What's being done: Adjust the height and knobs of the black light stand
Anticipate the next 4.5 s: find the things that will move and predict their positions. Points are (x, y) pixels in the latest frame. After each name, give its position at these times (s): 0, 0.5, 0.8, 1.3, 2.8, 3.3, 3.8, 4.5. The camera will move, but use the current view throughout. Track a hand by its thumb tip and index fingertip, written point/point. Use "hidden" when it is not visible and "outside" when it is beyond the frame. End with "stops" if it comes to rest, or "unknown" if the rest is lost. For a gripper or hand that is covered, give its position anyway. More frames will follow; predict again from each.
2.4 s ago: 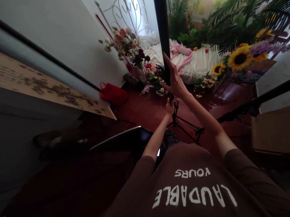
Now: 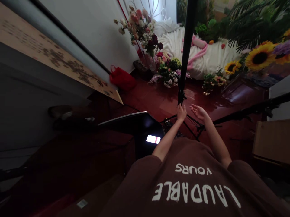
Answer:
black light stand: (258, 108) (258, 108) (265, 107) (267, 107) outside (279, 108) (264, 109) (245, 111)
left hand: (185, 104)/(181, 102) (222, 113)/(222, 109) (245, 114)/(246, 107) (245, 113)/(245, 109) outside (285, 99)/(282, 94) (230, 115)/(231, 112) (182, 92)/(180, 90)
right hand: (195, 107)/(193, 104) (228, 119)/(226, 119) (248, 122)/(242, 121) (248, 123)/(250, 121) unknown

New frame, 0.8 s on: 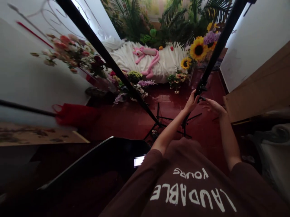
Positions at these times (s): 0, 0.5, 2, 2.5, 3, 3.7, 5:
black light stand: (202, 84) (203, 83) (208, 80) (205, 81) (202, 86) (191, 93) (191, 93)
left hand: (198, 95)/(198, 89) (199, 95)/(198, 91) (211, 69)/(210, 67) (209, 73)/(208, 70) (189, 101)/(190, 98) (141, 100)/(140, 99) (142, 99)/(141, 98)

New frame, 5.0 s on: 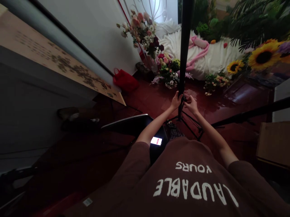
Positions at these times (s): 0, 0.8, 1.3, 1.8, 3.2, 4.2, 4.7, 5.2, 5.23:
black light stand: (245, 115) (245, 115) (245, 115) (245, 115) (264, 108) (264, 107) (266, 109) (260, 105) (259, 106)
black light stand: (182, 86) (182, 79) (181, 76) (182, 76) (197, 86) stops
left hand: (182, 94)/(181, 92) (183, 85)/(181, 82) (184, 78)/(183, 74) (184, 78)/(183, 74) (249, 118)/(249, 111) (250, 117)/(247, 115) (247, 118)/(246, 113) (245, 117)/(244, 109) (245, 117)/(244, 109)
right hand: (183, 101)/(186, 100) (184, 107)/(181, 103) (182, 103)/(186, 98) (185, 97)/(185, 102) (263, 120)/(249, 125) (260, 122)/(259, 121) outside (249, 107)/(247, 104) (249, 107)/(247, 104)

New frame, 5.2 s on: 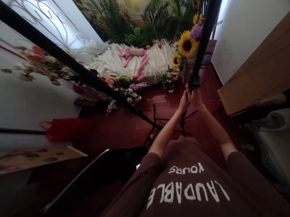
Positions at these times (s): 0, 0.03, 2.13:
black light stand: (193, 81) (193, 82) (191, 91)
left hand: (192, 95)/(189, 90) (192, 95)/(189, 90) (138, 115)/(137, 115)
right hand: (185, 87)/(185, 85) (185, 87)/(185, 85) (183, 113)/(183, 112)

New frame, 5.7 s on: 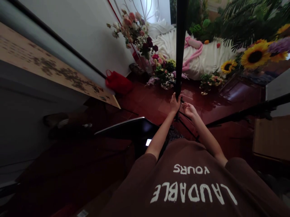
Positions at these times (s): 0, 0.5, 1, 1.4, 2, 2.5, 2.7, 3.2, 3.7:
black light stand: (251, 112) (251, 112) (260, 107) (262, 109) (263, 107) (266, 110) (267, 109) (262, 110) (253, 109)
left hand: (180, 95)/(177, 92) (194, 113)/(193, 112) (242, 117)/(242, 110) (243, 116)/(242, 111) (244, 116)/(244, 109) (267, 106)/(269, 98) (273, 106)/(276, 96) (272, 105)/(274, 98) (237, 110)/(234, 110)

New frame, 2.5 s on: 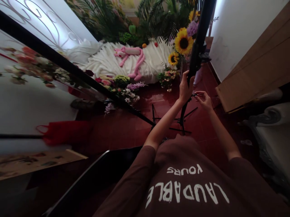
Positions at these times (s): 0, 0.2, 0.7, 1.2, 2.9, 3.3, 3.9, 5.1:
black light stand: (189, 83) (189, 82) (190, 84) (189, 86) (186, 94) stops
black light stand: (119, 100) (119, 100) (119, 100) (119, 100) (118, 102) (121, 101) (117, 99) (108, 95)
left hand: (192, 79)/(191, 71) (193, 77)/(192, 68) (193, 77)/(193, 70) (179, 93)/(180, 93) (132, 108)/(130, 107) (132, 107)/(130, 106) (130, 107)/(130, 107) (103, 91)/(103, 85)
right hand: (195, 97)/(196, 93) (196, 92)/(195, 91) (194, 94)/(191, 93) (195, 94)/(193, 93) (135, 110)/(134, 110) unknown

